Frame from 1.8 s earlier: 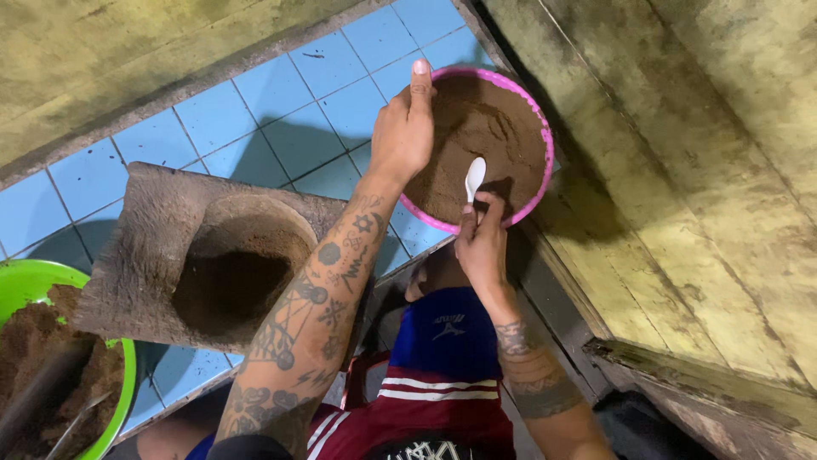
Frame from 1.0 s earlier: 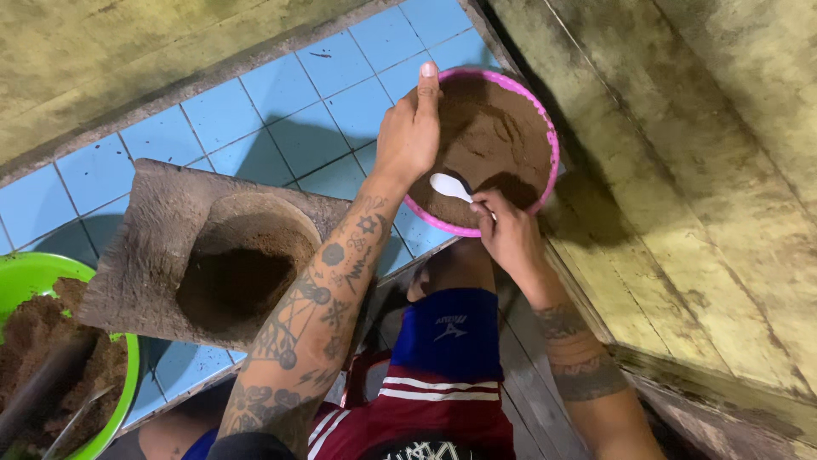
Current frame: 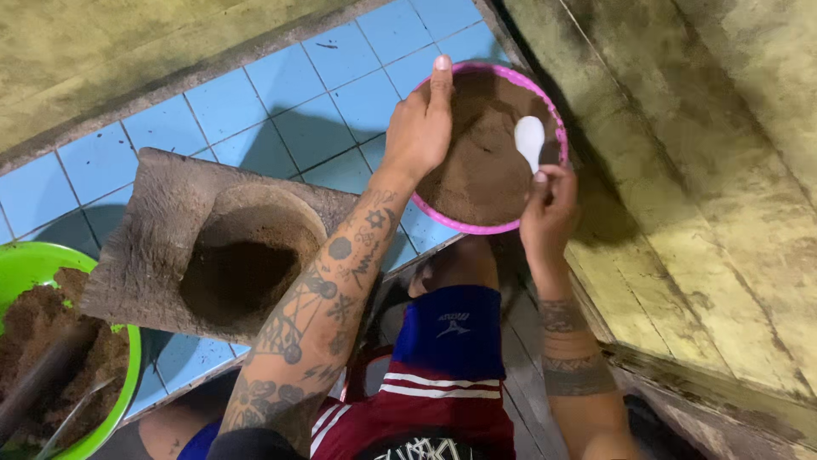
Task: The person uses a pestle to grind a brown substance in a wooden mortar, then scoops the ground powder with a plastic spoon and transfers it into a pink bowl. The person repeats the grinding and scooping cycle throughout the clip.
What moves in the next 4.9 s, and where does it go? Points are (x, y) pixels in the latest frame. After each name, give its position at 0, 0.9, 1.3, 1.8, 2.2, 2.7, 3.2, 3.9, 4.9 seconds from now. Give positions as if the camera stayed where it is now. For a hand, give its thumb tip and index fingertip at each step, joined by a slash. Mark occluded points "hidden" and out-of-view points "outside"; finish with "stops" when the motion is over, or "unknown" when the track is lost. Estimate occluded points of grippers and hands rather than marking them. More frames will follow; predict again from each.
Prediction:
white plastic spoon: (532, 153) (518, 188) (357, 221) (293, 220) (276, 267) (261, 268) (386, 197) (526, 142) (504, 128)
left hand: (441, 58)/(453, 118) (468, 58)/(460, 71) (205, 159)/(256, 146) (47, 250)/(166, 212) (65, 253)/(167, 220) (96, 259)/(200, 219) (285, 96)/(376, 117) (488, 63)/(489, 90) (492, 55)/(478, 87)
right hand: (542, 176)/(537, 173) (532, 209)/(534, 199) (380, 236)/(371, 218) (309, 214)/(331, 228) (284, 261)/(302, 264) (270, 260)/(275, 255) (419, 193)/(410, 201) (542, 150)/(532, 153) (514, 168)/(505, 160)

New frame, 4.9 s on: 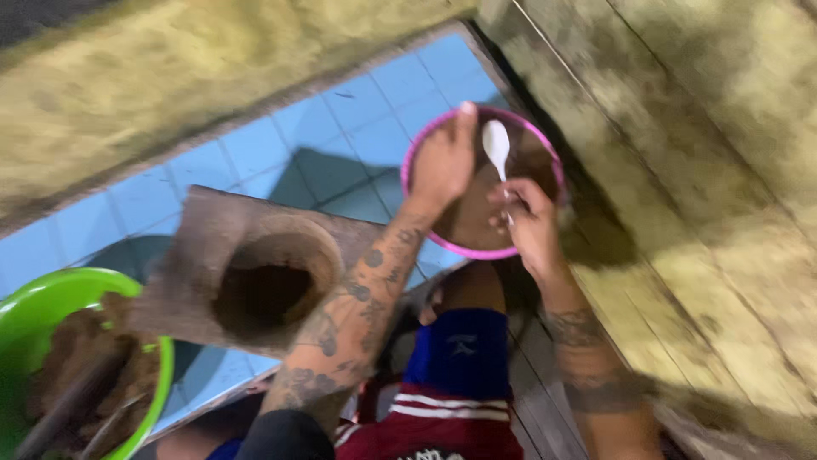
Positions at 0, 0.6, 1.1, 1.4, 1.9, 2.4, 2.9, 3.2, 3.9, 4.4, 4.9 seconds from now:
white plastic spoon: (499, 161) (519, 156) (508, 166) (524, 156) (519, 151) (311, 218) (282, 244) (276, 248) (300, 284) stops
left hand: (481, 102)/(474, 126) (448, 94)/(467, 122) (449, 96)/(466, 124) (465, 96)/(477, 120) (427, 90)/(464, 88) (169, 241)/(227, 222) (136, 228)/(218, 217) (130, 237)/(215, 226) (124, 241)/(215, 228) (150, 244)/(228, 220) (174, 245)/(251, 225)
right hand: (509, 196)/(501, 189) (510, 205)/(503, 201) (522, 187)/(498, 193) (531, 194)/(507, 189) (522, 199)/(522, 181) (328, 222)/(326, 225) (298, 229)/(302, 235) (290, 232)/(305, 238) (319, 275)/(331, 279) (313, 275)/(327, 274) (307, 282)/(323, 283)

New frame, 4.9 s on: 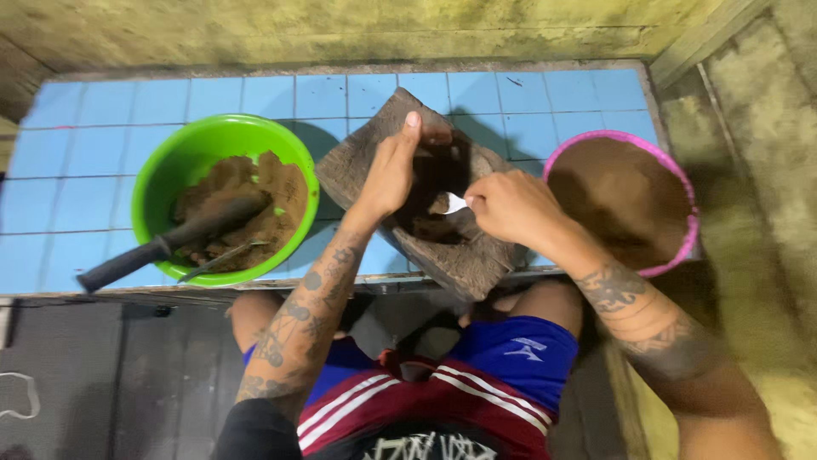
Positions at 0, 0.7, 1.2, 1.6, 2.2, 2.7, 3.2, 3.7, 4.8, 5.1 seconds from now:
white plastic spoon: (457, 203) (551, 190) (696, 202) (673, 201) (657, 192) (638, 197) (644, 191) (628, 200) (554, 167) (438, 172)
left hand: (414, 114)/(456, 132) (506, 92)/(526, 132) (692, 98)/(698, 157) (697, 121)/(671, 154) (696, 108)/(677, 145) (685, 103)/(671, 142) (681, 93)/(673, 135) (679, 96)/(668, 136) (446, 91)/(479, 109) (373, 125)/(415, 139)
right hand: (471, 201)/(474, 211) (577, 186)/(561, 199) (730, 204)/(704, 211) (695, 209)/(680, 203) (664, 218)/(659, 203) (657, 229)/(640, 208) (665, 230)/(658, 203) (645, 230)/(627, 242) (577, 183)/(569, 181) (455, 173)/(457, 178)

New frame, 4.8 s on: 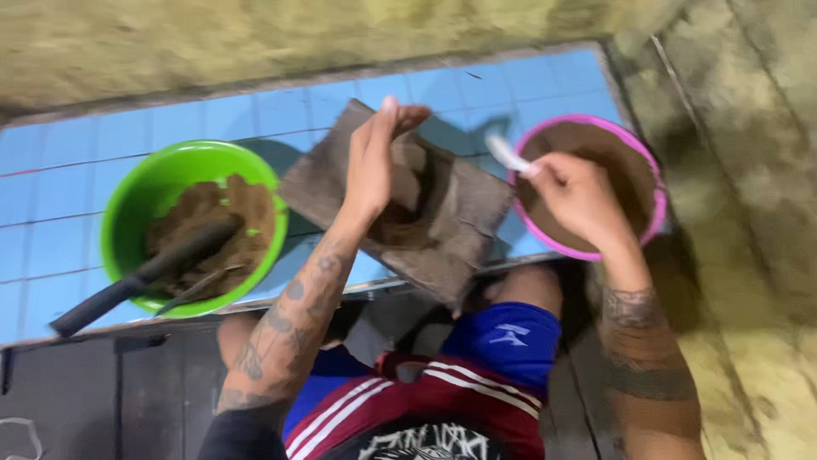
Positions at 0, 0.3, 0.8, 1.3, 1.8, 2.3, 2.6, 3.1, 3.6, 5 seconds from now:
white plastic spoon: (513, 158) (404, 174) (411, 209) (402, 211) (417, 204) (422, 199) (437, 194) (559, 170) (654, 180) (626, 168)
left hand: (390, 99)/(429, 111) (326, 139)/(371, 147) (343, 140)/(367, 149) (339, 141)/(362, 148) (339, 146)/(365, 149) (358, 157)/(386, 160) (388, 148)/(425, 155) (519, 86)/(543, 121) (657, 106)/(628, 118) (631, 83)/(608, 129)
right hand: (536, 172)/(529, 171) (421, 173)/(424, 178) (424, 203)/(432, 214) (416, 204)/(423, 211) (432, 200)/(437, 212) (439, 192)/(439, 196) (455, 191)/(453, 197) (587, 170)/(581, 190) (673, 191)/(660, 187) (626, 197)/(631, 184)

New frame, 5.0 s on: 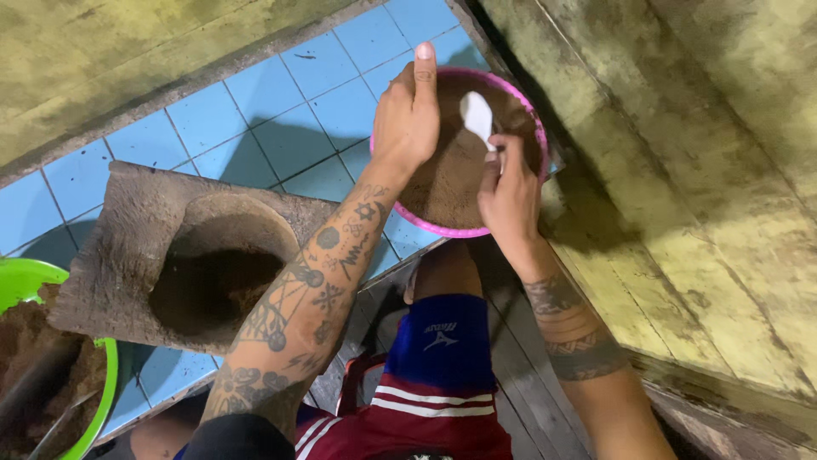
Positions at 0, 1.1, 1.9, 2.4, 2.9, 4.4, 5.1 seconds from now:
white plastic spoon: (483, 128) (344, 212) (274, 243) (230, 263) (203, 255) (503, 112) (244, 264)
left hand: (422, 47)/(435, 100) (102, 185)/(235, 144) (158, 280)/(149, 223) (41, 282)/(132, 224) (38, 222)/(174, 189) (388, 51)/(448, 74) (15, 264)/(81, 240)
right hand: (494, 159)/(493, 145) (374, 226)/(364, 214) (256, 260)/(285, 248) (237, 254)/(255, 250) (228, 245)/(239, 243) (535, 138)/(514, 111) (240, 242)/(260, 250)

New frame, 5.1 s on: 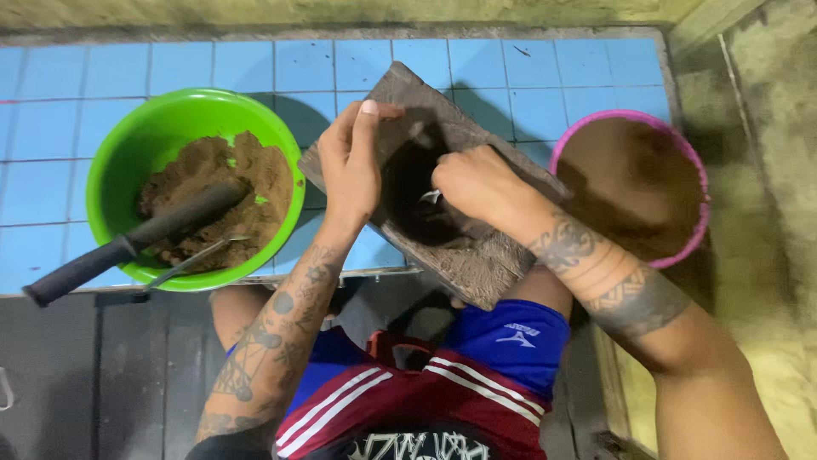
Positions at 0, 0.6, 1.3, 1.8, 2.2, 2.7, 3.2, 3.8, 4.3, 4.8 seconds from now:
white plastic spoon: (433, 195) (436, 209) (449, 197) (449, 193) (435, 208) (428, 213) (504, 185) (675, 186) (670, 172) (673, 175)
left hand: (366, 105)/(400, 111) (375, 108)/(402, 121) (380, 112)/(410, 125) (387, 112)/(412, 129) (382, 115)/(412, 134) (383, 120)/(411, 138) (468, 74)/(495, 101) (674, 113)/(637, 131) (580, 113)/(573, 115) (467, 124)/(464, 97)
right hand: (443, 176)/(450, 190) (462, 217)/(467, 222) (465, 201)/(472, 211) (466, 205)/(480, 214) (453, 211)/(463, 215) (446, 211)/(446, 221) (530, 191)/(515, 200) (686, 200)/(671, 189) (681, 197)/(667, 186) (685, 193)/(675, 185)

